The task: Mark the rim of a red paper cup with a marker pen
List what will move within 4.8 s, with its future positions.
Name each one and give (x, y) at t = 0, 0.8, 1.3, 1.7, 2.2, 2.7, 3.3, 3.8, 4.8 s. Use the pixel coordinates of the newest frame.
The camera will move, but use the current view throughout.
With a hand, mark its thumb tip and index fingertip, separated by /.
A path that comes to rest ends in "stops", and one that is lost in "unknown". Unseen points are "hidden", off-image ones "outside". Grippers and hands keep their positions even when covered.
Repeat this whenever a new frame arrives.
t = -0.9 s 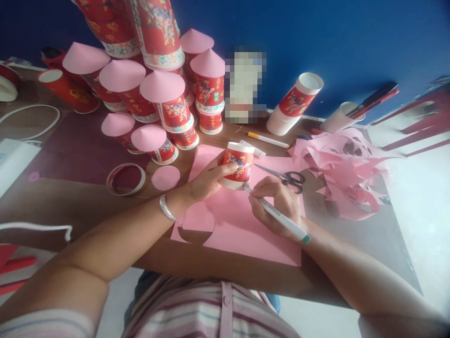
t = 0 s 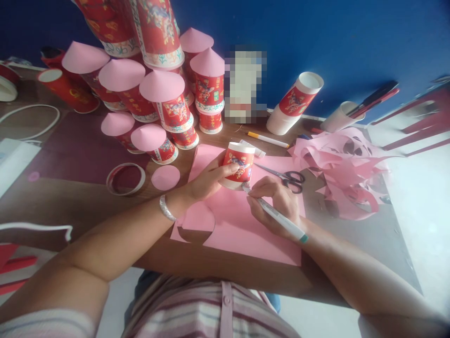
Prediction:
left hand: (244, 163)/(246, 161) (243, 164)/(248, 162) (244, 164)/(248, 159) (243, 165)/(248, 163) (244, 164)/(248, 161) (246, 166)/(246, 159) (243, 164)/(247, 161) (246, 166)/(247, 160) (236, 155)/(244, 156)

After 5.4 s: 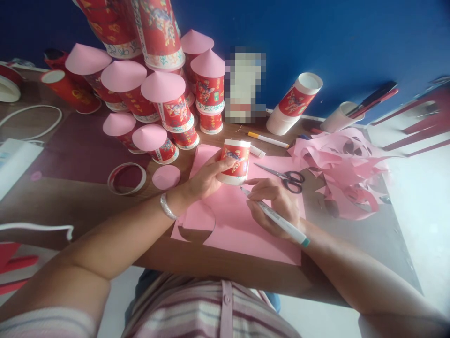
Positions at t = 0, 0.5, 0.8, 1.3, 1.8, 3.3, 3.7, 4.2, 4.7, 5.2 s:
left hand: (236, 156)/(243, 156) (239, 155)/(240, 159) (242, 158)/(242, 160) (246, 160)/(245, 162) (246, 163)/(243, 160) (247, 164)/(245, 159) (247, 165)/(244, 160) (245, 168)/(242, 160) (247, 163)/(247, 159) (244, 159)/(244, 154)
right hand: (249, 198)/(246, 205) (249, 197)/(246, 202) (250, 191)/(249, 199) (249, 191)/(248, 198) (249, 189)/(250, 198) (249, 189)/(248, 197) (249, 190)/(248, 198) (250, 192)/(248, 201) (253, 193)/(250, 203) (248, 197)/(247, 206)

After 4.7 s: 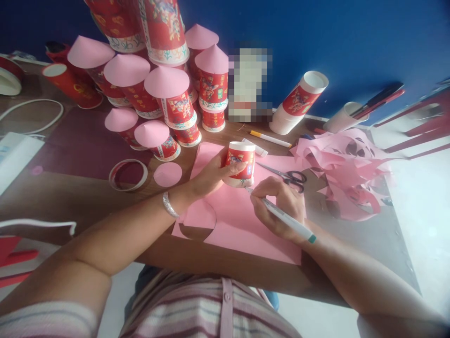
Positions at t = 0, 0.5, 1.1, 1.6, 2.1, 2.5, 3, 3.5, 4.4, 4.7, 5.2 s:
white marker pen with green end: (283, 216) (276, 217) (275, 215) (275, 216) (279, 209) (277, 209) (276, 209) (275, 209) (277, 214) (277, 212) (276, 209)

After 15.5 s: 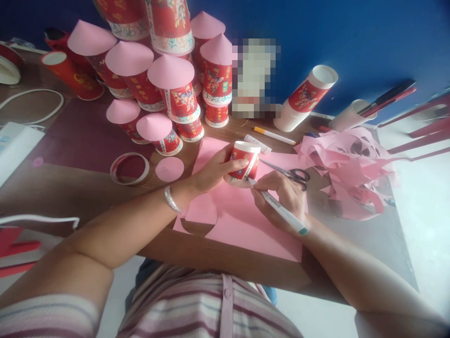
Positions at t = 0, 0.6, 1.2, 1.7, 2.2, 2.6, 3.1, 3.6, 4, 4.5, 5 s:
left hand: (253, 159)/(251, 158) (246, 152)/(251, 156) (246, 153)/(254, 153) (245, 153)/(250, 152) (247, 153)/(253, 153) (246, 153)/(251, 153) (247, 155)/(252, 153) stops

